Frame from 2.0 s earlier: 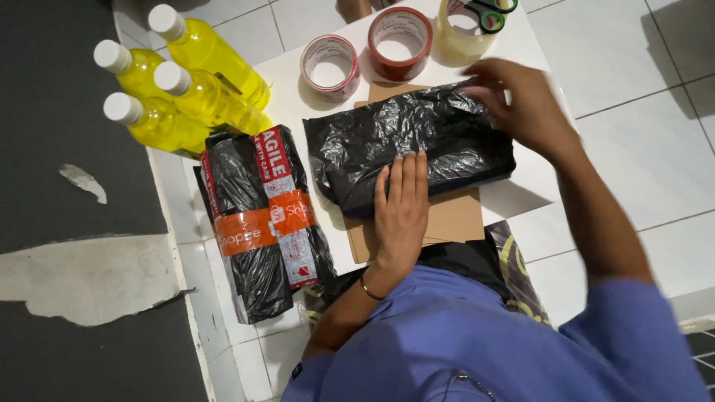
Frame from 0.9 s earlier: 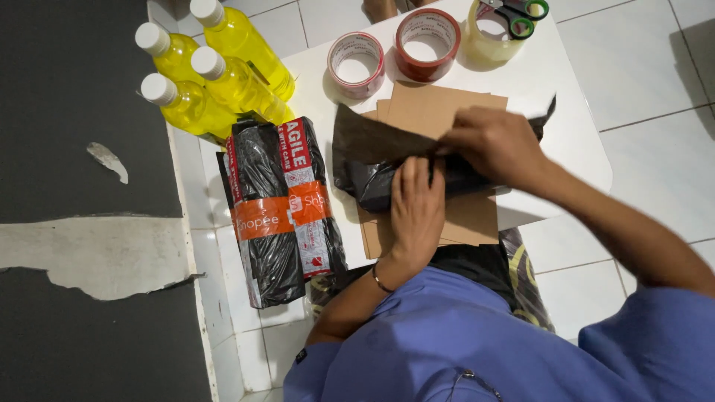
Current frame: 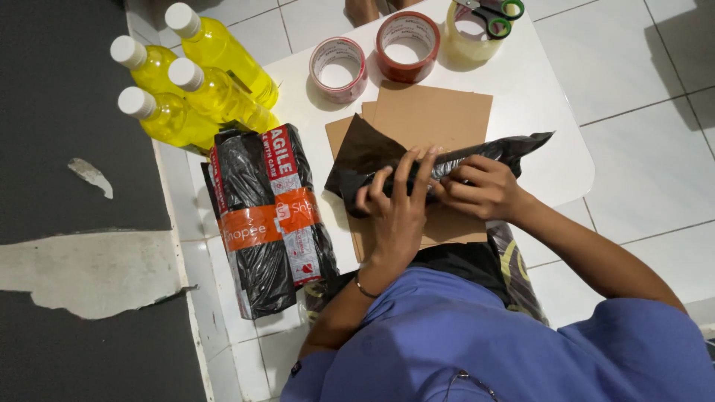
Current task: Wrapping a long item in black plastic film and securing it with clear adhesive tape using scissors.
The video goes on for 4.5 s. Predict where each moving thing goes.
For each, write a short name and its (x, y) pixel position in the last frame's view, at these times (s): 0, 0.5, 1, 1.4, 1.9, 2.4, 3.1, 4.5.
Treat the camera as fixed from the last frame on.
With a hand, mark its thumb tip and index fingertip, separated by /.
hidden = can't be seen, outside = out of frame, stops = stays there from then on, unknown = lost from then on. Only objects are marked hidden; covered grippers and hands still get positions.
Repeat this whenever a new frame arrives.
long item wrapped in plain black plastic film: (433, 173) (435, 171) (429, 170) (427, 173) (427, 176) (431, 177) (421, 176) (417, 177)
left hand: (413, 182)/(436, 153) (422, 200)/(411, 173) (365, 214)/(377, 183) (338, 179)/(349, 170) (351, 223)/(358, 206) (441, 178)/(454, 147) (446, 194)/(452, 150) (439, 197)/(452, 151)
right hand: (436, 187)/(441, 191) (443, 187)/(435, 180) (440, 189)/(431, 178) (437, 187)/(430, 176) (440, 182)/(431, 175) (455, 181)/(447, 177) (533, 149)/(523, 147) (518, 163)/(503, 169)

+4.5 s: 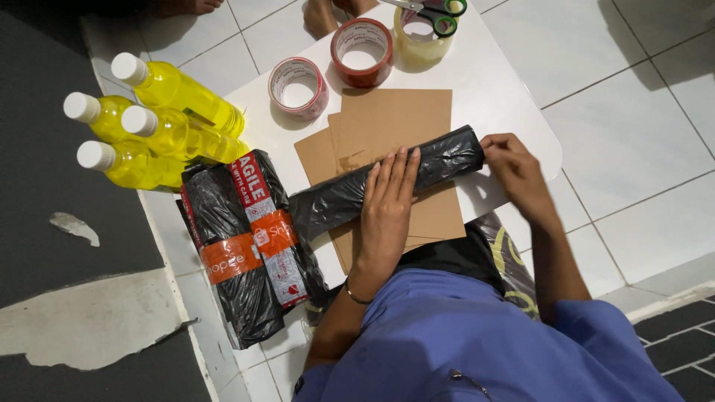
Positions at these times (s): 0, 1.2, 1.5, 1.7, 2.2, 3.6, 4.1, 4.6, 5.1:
left hand: (415, 195)/(419, 150) (415, 193)/(420, 149) (416, 193)/(419, 150) (409, 187)/(417, 149) (408, 189)/(414, 150) (382, 202)/(333, 170) (351, 211)/(303, 191) (332, 215)/(299, 196) (337, 217)/(334, 206)
right hand: (485, 152)/(473, 160) (500, 155)/(488, 130) (478, 160)/(474, 139) (491, 148)/(499, 122) (484, 150)/(485, 130) (389, 198)/(386, 136) (391, 194)/(387, 134) stops

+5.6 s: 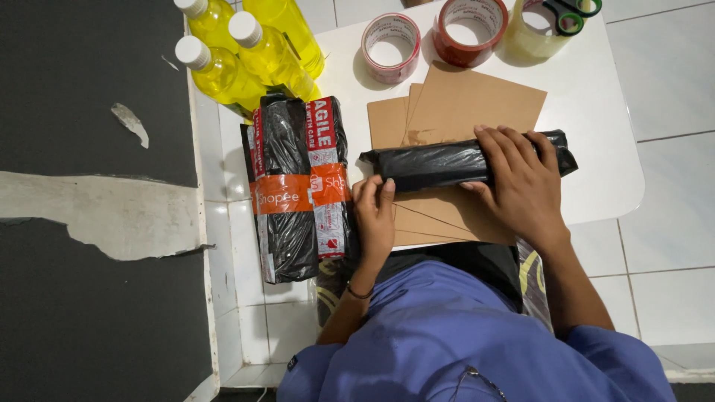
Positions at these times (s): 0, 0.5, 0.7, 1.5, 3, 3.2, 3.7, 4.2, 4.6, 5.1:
left hand: (391, 183)/(387, 180) (391, 195)/(365, 167) (396, 203)/(365, 172) (374, 178)/(375, 151) (460, 194)/(459, 145) (444, 170)/(462, 138) (443, 159)/(462, 135) (463, 190)/(455, 141) (458, 173)/(453, 134) (472, 191)/(474, 156)
right hand: (457, 182)/(476, 125) (457, 181)/(476, 125) (456, 181)/(476, 126) (454, 181)/(473, 126) (457, 183)/(473, 127) (461, 180)/(467, 130) (471, 167)/(467, 135) (479, 189)/(470, 142) (475, 173)/(471, 136) (474, 170)/(470, 138)

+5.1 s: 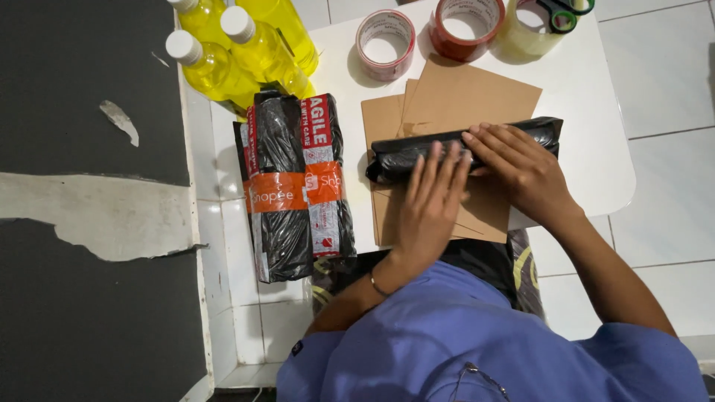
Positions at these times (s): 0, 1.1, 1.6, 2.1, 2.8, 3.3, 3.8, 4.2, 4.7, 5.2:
green-handled scissors: (559, 10) (559, 10) (559, 10) (559, 10) (559, 10) (559, 10) (562, 3) outside (579, 80) (634, 72)
left hand: (467, 188)/(469, 153) (398, 182)/(387, 179) (463, 178)/(451, 139) (461, 179)/(459, 146) (463, 179)/(461, 146) (477, 184)/(474, 136) (474, 187)/(473, 140) (474, 188)/(473, 142) (474, 189)/(473, 144) (473, 186)/(477, 150)
right hand: (469, 167)/(465, 135) (471, 169)/(466, 137) (469, 174)/(467, 145) (473, 176)/(470, 153) (472, 177)/(472, 155) (475, 179)/(477, 157) (542, 29)/outside (557, 20)/(575, 0) (564, 94)/(577, 79) (539, 34)/(546, 25)

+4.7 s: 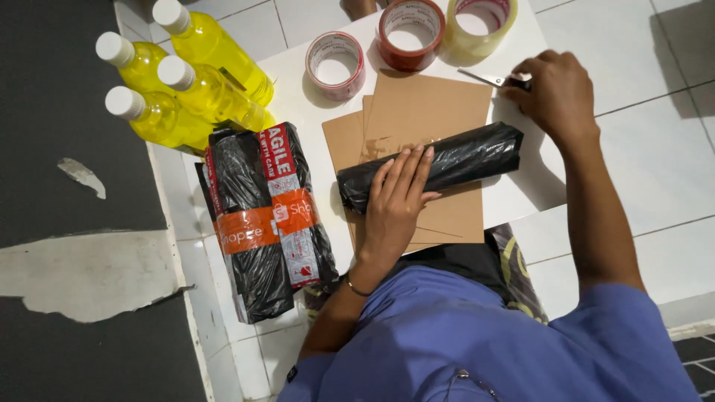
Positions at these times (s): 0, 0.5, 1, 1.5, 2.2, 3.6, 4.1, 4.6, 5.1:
green-handled scissors: (508, 82) (536, 83) stops
roll of clear tape: (479, 25) (475, 22) (515, 98) (513, 135) (470, 135) (473, 143) (463, 135) (459, 137) (451, 142)
left hand: (439, 194)/(428, 151) (438, 190)/(433, 156) (427, 189)/(434, 157) (435, 180)/(445, 159) (438, 182)/(435, 170) (448, 192)/(427, 167) (446, 195)/(427, 158) (442, 194)/(421, 156) (443, 195)/(426, 163)
right hand: (510, 87)/(520, 72) (476, 35)/(481, 26) (539, 145)/(549, 128) (509, 176)/(545, 144) (489, 176)/(487, 146) (489, 184)/(489, 170) (488, 167)/(473, 128) (484, 165)/(464, 126) (481, 171)/(462, 136)

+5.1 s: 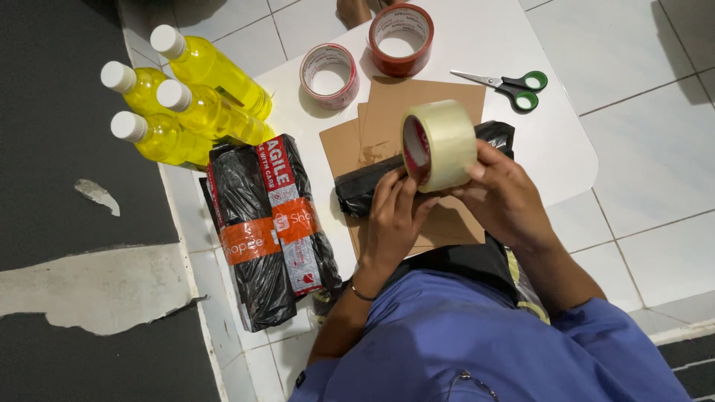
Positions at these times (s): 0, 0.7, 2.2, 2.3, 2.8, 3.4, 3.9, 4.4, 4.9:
roll of clear tape: (439, 145) (438, 152) (451, 162) (448, 169) (452, 162) (449, 162) (441, 166) stops
left hand: (438, 197)/(420, 167) (434, 193)/(423, 171) (435, 201)/(429, 171) (428, 197)/(429, 171) (427, 189)/(426, 171) (423, 193)/(431, 173) (430, 200)/(429, 170) (420, 195)/(434, 185) (426, 199)/(432, 178)
right hand: (474, 172)/(454, 138) (469, 195)/(454, 160) (455, 214)/(461, 194) (455, 218)/(459, 200) (454, 213)/(461, 183) (456, 211)/(459, 178) (448, 218)/(445, 198) (454, 210)/(451, 188) (454, 208)/(450, 184)

